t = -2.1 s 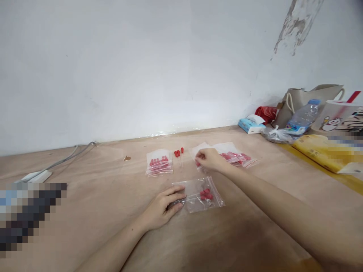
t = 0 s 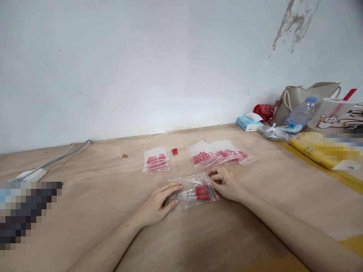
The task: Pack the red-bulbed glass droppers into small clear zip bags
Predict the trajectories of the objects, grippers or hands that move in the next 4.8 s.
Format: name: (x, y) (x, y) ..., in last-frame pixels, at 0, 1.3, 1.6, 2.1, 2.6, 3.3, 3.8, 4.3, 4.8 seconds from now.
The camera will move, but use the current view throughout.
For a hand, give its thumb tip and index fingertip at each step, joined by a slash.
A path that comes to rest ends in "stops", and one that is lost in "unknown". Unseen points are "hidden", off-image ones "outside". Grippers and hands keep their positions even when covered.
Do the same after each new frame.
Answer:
red-bulbed glass dropper: (177, 157) hidden (225, 162) (211, 175) (199, 181) (189, 183) stops
red-bulbed glass dropper: (174, 158) (174, 158) (174, 158) (174, 158) (174, 158) (174, 158) (183, 149) (223, 163) (205, 180)

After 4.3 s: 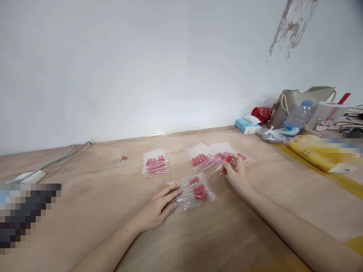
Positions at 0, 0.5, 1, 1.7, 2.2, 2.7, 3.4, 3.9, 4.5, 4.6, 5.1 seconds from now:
red-bulbed glass dropper: (221, 165) (203, 183) (189, 188) hidden hidden hidden hidden hidden hidden hidden hidden
clear zip bag of droppers: (191, 192) (191, 193) (191, 192) (193, 190) (178, 180) (177, 173) (177, 170) (176, 172) (175, 170) (175, 169) (166, 164)
left hand: (175, 203)/(184, 192) (174, 203)/(181, 185) (175, 203)/(182, 186) (168, 164)/(170, 164) (176, 197)/(174, 181) (169, 186)/(173, 181) (167, 185)/(171, 185) (167, 186)/(170, 187) (165, 186)/(167, 187) (165, 183)/(168, 180) (168, 177)/(173, 172)
right hand: (222, 161)/(228, 156) (211, 178)/(213, 179) (209, 178)/(205, 175) (203, 175)/(208, 179) (194, 187)/(196, 176) (189, 179)/(187, 181) (186, 180)/(186, 182) (174, 181)/(178, 184) (193, 173)/(192, 176) (192, 171)/(191, 175) (204, 167)/(195, 161)

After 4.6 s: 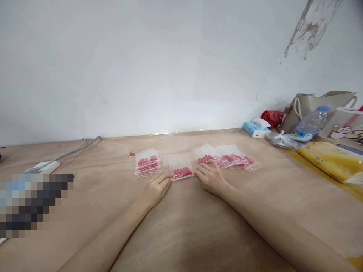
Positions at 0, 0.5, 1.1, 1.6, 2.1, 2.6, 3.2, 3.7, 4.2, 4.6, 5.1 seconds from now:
clear zip bag of droppers: (181, 168) (173, 162) (171, 161) (171, 161) (171, 161) (171, 161) (171, 161) (171, 161) (175, 160) stops
clear zip bag of droppers: (204, 154) (204, 156) (191, 166) (192, 168) (192, 167) (191, 167) (193, 169) (194, 157) stops
clear zip bag of droppers: (147, 159) (147, 159) (147, 159) (147, 159) (147, 159) (147, 159) (147, 159) (147, 159) (147, 159) (148, 159) (178, 162)
left hand: (171, 180)/(173, 178) (174, 175)/(179, 170) (185, 180)/(188, 179) (182, 180)/(185, 179) (184, 179)/(185, 180) (183, 180)/(185, 180) (182, 180)/(183, 181) (184, 179)/(177, 164) (162, 163)/(161, 158) (150, 158)/(152, 156) (179, 169)/(184, 162)
right hand: (198, 171)/(197, 175) (210, 168)/(201, 161) (195, 178)/(187, 177) (206, 176)/(205, 178) (196, 177)/(194, 179) (191, 177)/(192, 180) (205, 177)/(212, 178) (201, 165)/(196, 158) (196, 170)/(191, 162) (200, 170)/(195, 166) (200, 175)/(196, 164)

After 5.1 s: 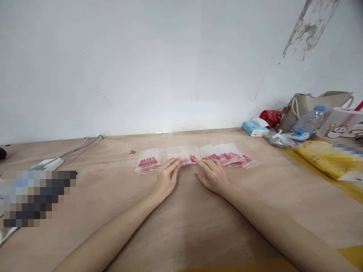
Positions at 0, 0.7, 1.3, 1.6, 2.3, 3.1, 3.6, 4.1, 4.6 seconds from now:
clear zip bag of droppers: (178, 159) (186, 171) stops
left hand: (178, 167)/(183, 160) (176, 184)/(181, 182) (175, 184)/(178, 183) (183, 184)/(187, 182) (180, 185)/(183, 184) (179, 184)/(184, 181) (175, 181)/(178, 181) (177, 182)/(181, 182) (179, 184)/(183, 183)
right hand: (198, 172)/(195, 161) (201, 178)/(197, 179) (202, 177)/(196, 177) (193, 181)/(191, 181) (194, 181)/(191, 183) (194, 179)/(189, 181) (197, 179)/(192, 180) (194, 181)/(192, 181) (191, 181)/(187, 180)

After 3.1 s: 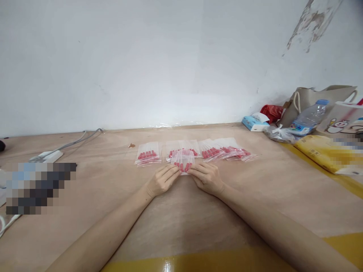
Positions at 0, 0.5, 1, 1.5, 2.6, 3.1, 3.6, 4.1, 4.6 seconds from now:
clear zip bag of droppers: (184, 162) (184, 163) (184, 163) (184, 163) (181, 162) (176, 148) (173, 148) (167, 147) (166, 147)
clear zip bag of droppers: (148, 152) (148, 152) (148, 152) (148, 152) (148, 152) (148, 152) (148, 150) (137, 152) (147, 154)
left hand: (177, 176)/(183, 173) (174, 173)/(176, 173) (176, 174)/(179, 174) (177, 176)/(182, 175) (172, 173)/(176, 173) (165, 152)/(167, 153) (149, 162)/(151, 152) (138, 159)/(139, 154) (145, 158)/(151, 151)
right hand: (193, 172)/(188, 173) (195, 171)/(191, 172) (192, 173)/(190, 174) (190, 172)/(186, 173) (195, 167)/(195, 168) (200, 165)/(199, 167) (193, 165)/(187, 152) (181, 159)/(177, 149) (192, 168)/(188, 155)

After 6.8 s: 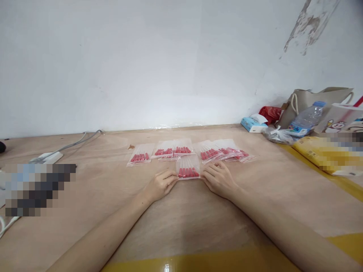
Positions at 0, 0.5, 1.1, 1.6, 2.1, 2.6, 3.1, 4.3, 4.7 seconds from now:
clear zip bag of droppers: (188, 168) (202, 163) (179, 146) (181, 146) (181, 146) (181, 146) (181, 146) (182, 145) (176, 146)
clear zip bag of droppers: (140, 155) (140, 154) (143, 178) (194, 174) (193, 170) (192, 170) (192, 170) (194, 167) (191, 158)
left hand: (177, 180)/(180, 181) (151, 161)/(151, 153) (145, 195)/(145, 179) (196, 192)/(194, 173) (183, 186)/(188, 181) (179, 184)/(182, 183) (181, 183)/(185, 182) (184, 161)/(189, 153) (179, 152)/(182, 148)
right hand: (203, 175)/(203, 177) (213, 167)/(207, 160) (181, 149)/(178, 145) (202, 193)/(197, 172) (204, 183)/(201, 183) (207, 182)/(204, 183) (195, 181)/(193, 183) (196, 177)/(189, 170) (202, 169)/(194, 163)

